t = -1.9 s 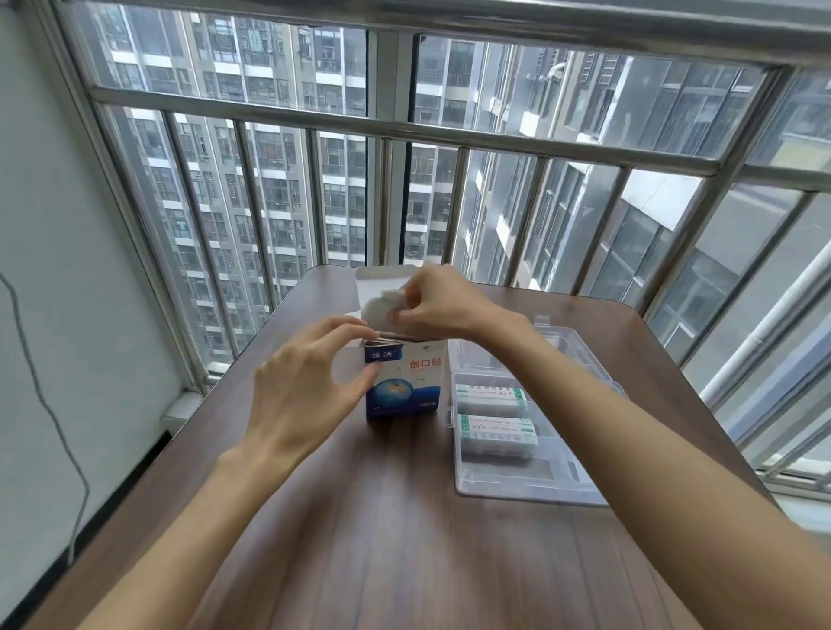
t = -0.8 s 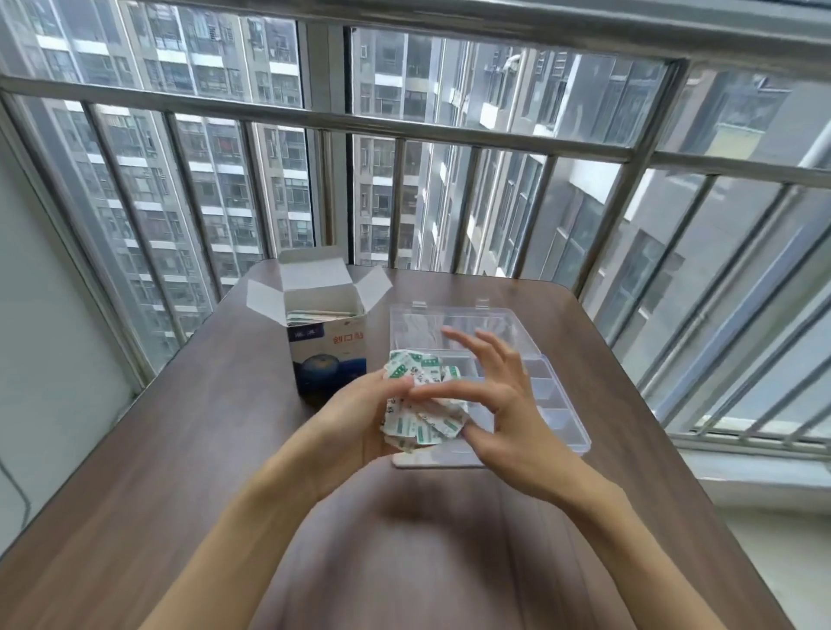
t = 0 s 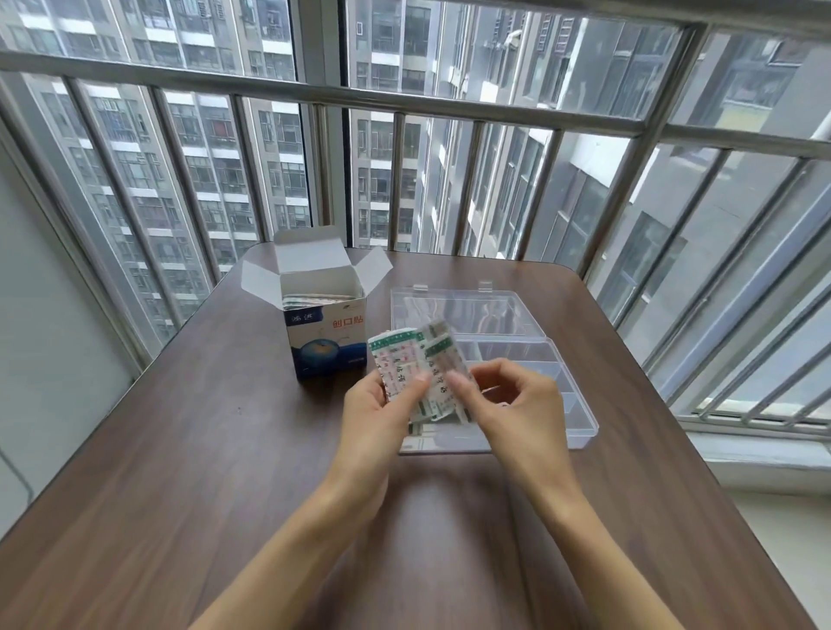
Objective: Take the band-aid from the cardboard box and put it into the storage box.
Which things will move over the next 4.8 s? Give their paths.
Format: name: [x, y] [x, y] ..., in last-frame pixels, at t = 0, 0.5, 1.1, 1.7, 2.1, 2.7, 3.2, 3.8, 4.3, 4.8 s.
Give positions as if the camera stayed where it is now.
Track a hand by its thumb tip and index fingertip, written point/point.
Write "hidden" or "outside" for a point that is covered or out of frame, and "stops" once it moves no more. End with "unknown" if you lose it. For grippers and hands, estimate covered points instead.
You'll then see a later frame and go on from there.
bunch of green and white band-aids: [405, 372] [348, 351] [345, 357] [370, 361] [398, 351] [412, 354] [404, 360] [449, 355] [432, 403] [436, 412]
single wrapped band-aid: [445, 364] [432, 414] [420, 433] [423, 434] [423, 434] [423, 434] [423, 434] [423, 434] hidden hidden
left hand: [426, 373]/[436, 356] [356, 347]/[372, 328] [352, 352]/[369, 333] [360, 354]/[387, 328] [397, 350]/[409, 328] [403, 353]/[410, 338] [402, 353]/[390, 345] [375, 314]/[411, 339] [429, 384]/[433, 370] [424, 402]/[437, 391]
right hand: [444, 376]/[451, 382] [452, 417]/[448, 400] [444, 394]/[439, 397] [431, 343]/[416, 344] [411, 342]/[399, 347] [459, 328]/[466, 317] [408, 362]/[406, 340] [452, 369]/[435, 349] [456, 412]/[431, 397] [474, 406]/[446, 410]

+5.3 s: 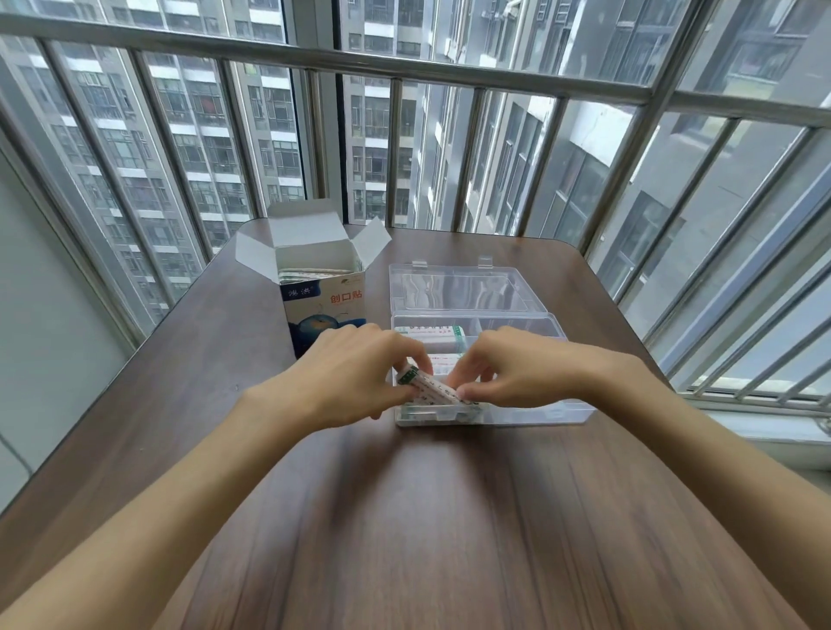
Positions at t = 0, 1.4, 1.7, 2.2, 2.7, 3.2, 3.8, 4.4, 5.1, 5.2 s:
bunch of green and white band-aids: [432, 386] [437, 401] [438, 373] [381, 316] [376, 313] [367, 306] [442, 374] [442, 394] stops
left hand: [422, 377]/[429, 368] [442, 381]/[448, 386] [416, 365]/[421, 368] [364, 330]/[377, 327] [359, 323]/[373, 320] [350, 318]/[364, 315] [429, 356]/[440, 353] [423, 369]/[437, 377] [411, 375]/[419, 373] [418, 376]/[421, 373]
right hand: [458, 388]/[445, 399] [448, 410]/[453, 408] [458, 361]/[446, 357] [451, 395]/[429, 388] [452, 389]/[456, 396] [442, 393]/[439, 391] [465, 357]/[451, 350] [443, 374]/[426, 368] [459, 386]/[470, 383] [460, 392]/[477, 388]

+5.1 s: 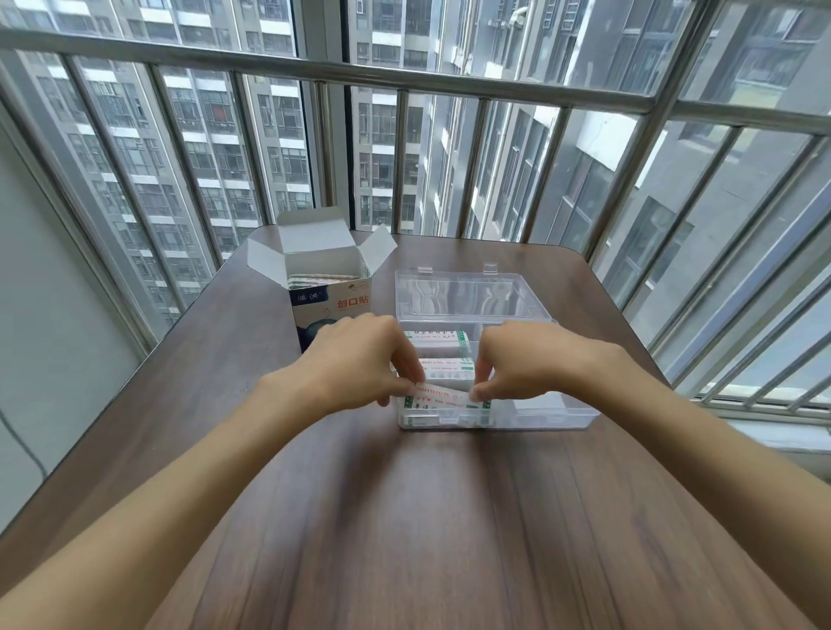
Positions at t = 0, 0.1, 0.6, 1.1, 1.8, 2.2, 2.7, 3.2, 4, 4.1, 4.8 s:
bunch of green and white band-aids: hidden hidden hidden hidden hidden hidden hidden [322, 286] [400, 252] [421, 304] [449, 357]
left hand: [416, 378]/[423, 377] [422, 379]/[425, 376] [432, 363]/[420, 368] [442, 419]/[432, 376] [439, 418]/[415, 379] [342, 270]/[340, 267] [308, 335]/[320, 316] [308, 336]/[323, 322] [313, 238]/[347, 286] [349, 246]/[383, 297] [427, 353]/[433, 337]
right hand: [462, 390]/[473, 386] [464, 396]/[480, 391] [462, 400]/[478, 390] [464, 390]/[458, 384] [457, 403]/[457, 397] [435, 302]/[426, 296] [349, 267]/[342, 277] [339, 289]/[367, 296] [389, 256]/[383, 237] [423, 302]/[404, 284] [456, 358]/[458, 315]

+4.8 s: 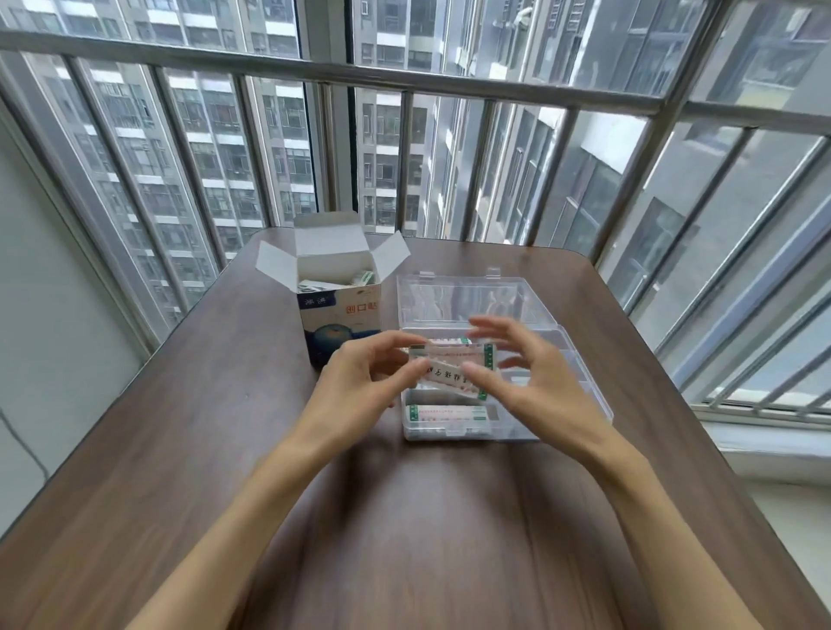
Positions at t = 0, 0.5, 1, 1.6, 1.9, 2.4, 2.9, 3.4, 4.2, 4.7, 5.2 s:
bunch of green and white band-aids: [453, 366] [448, 404] [450, 415] [448, 417] [449, 418] [449, 418] [449, 418] [449, 418] [449, 418] hidden hidden
bunch of green and white band-aids: hidden hidden hidden hidden hidden [328, 301] [326, 264] [439, 348] [445, 377] [381, 343] [394, 354]
left hand: [430, 362]/[437, 345] [439, 391]/[416, 403] [428, 399]/[423, 404] [426, 387]/[422, 389] [346, 305]/[341, 278] [306, 304]/[308, 288] [291, 298]/[287, 267] [413, 310]/[427, 335] [432, 359]/[438, 356] [370, 320]/[373, 320] [381, 330]/[385, 331]
right hand: [460, 367]/[462, 323] [458, 398]/[461, 401] [474, 371]/[479, 388] [466, 393]/[465, 398] [445, 292]/[429, 283] [330, 306]/[367, 301] [322, 260]/[334, 264] [429, 339]/[414, 354] [480, 352]/[462, 360] [457, 404]/[459, 401] [456, 356]/[457, 379]

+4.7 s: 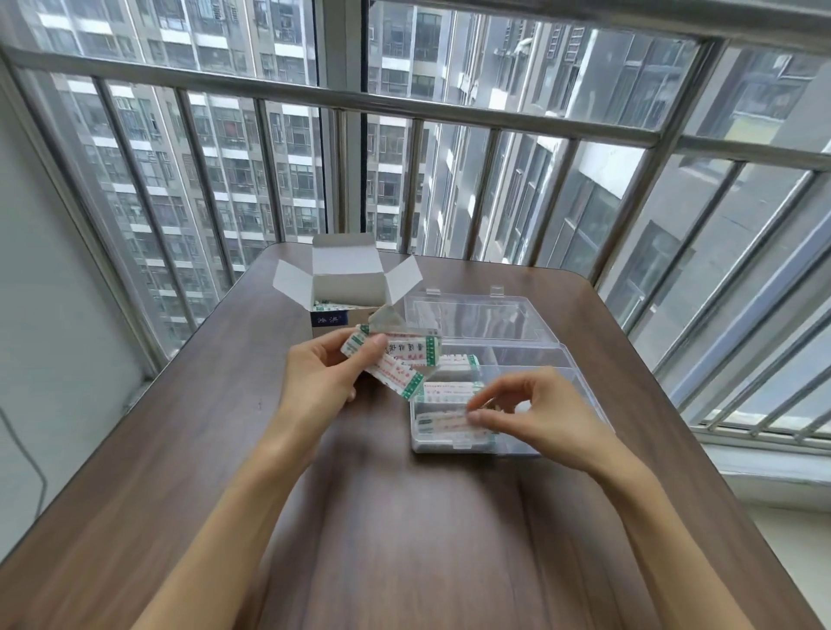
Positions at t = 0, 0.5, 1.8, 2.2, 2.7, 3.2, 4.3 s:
bunch of green and white band-aids: [393, 356] [405, 367] [444, 382] [454, 398] [459, 393] [461, 397] [456, 419]
left hand: [383, 334]/[386, 334] [394, 344]/[397, 345] [447, 363]/[440, 369] [455, 372]/[433, 384] [445, 360]/[431, 391] [430, 386]/[419, 380] [450, 399]/[449, 396]
right hand: [465, 417]/[466, 414] [465, 370]/[465, 393] [455, 347]/[439, 326] [467, 384]/[453, 377] [466, 392]/[446, 367] [480, 390]/[458, 377] [468, 413]/[452, 402]

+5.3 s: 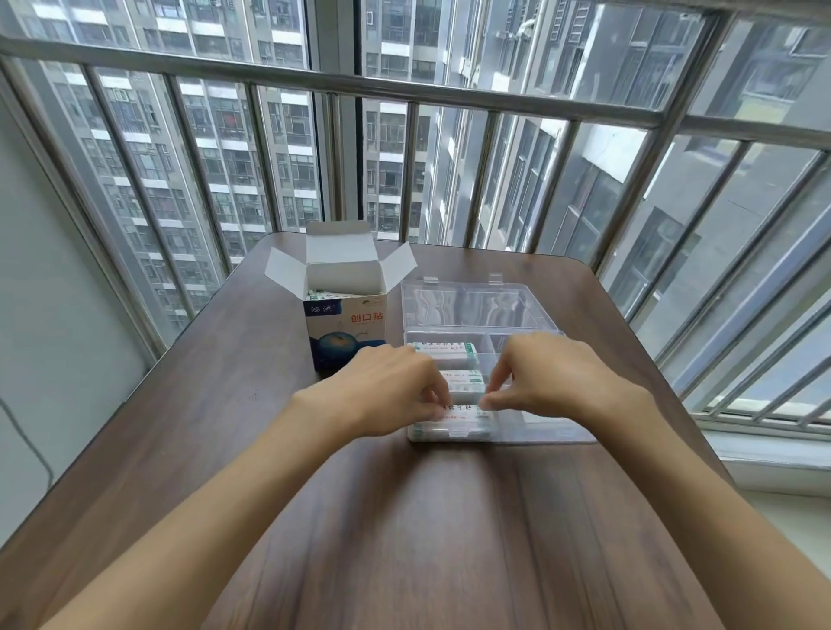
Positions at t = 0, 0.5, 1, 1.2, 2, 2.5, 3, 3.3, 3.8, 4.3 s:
bunch of green and white band-aids: hidden hidden hidden [334, 304] [345, 273] [440, 293] [454, 342] [434, 347] [428, 347] [380, 331]
single wrapped band-aid: hidden hidden hidden hidden hidden [469, 307] [492, 361] [512, 361] [467, 351] [460, 377]
left hand: [450, 401]/[457, 396] [436, 399]/[440, 397] [310, 293]/[313, 288] [303, 301]/[301, 286] [302, 301]/[301, 288] [323, 285]/[334, 296] [456, 348]/[461, 349] [430, 348]/[440, 361] [430, 370]/[449, 358] [375, 344]/[393, 337]
right hand: [472, 397]/[482, 393] [473, 409]/[486, 405] [364, 281]/[352, 278] [347, 308]/[339, 284] [354, 269]/[370, 283] [443, 298]/[427, 292] [452, 346]/[444, 340] [481, 317]/[482, 310] [442, 351]/[452, 311] [470, 374]/[464, 381]

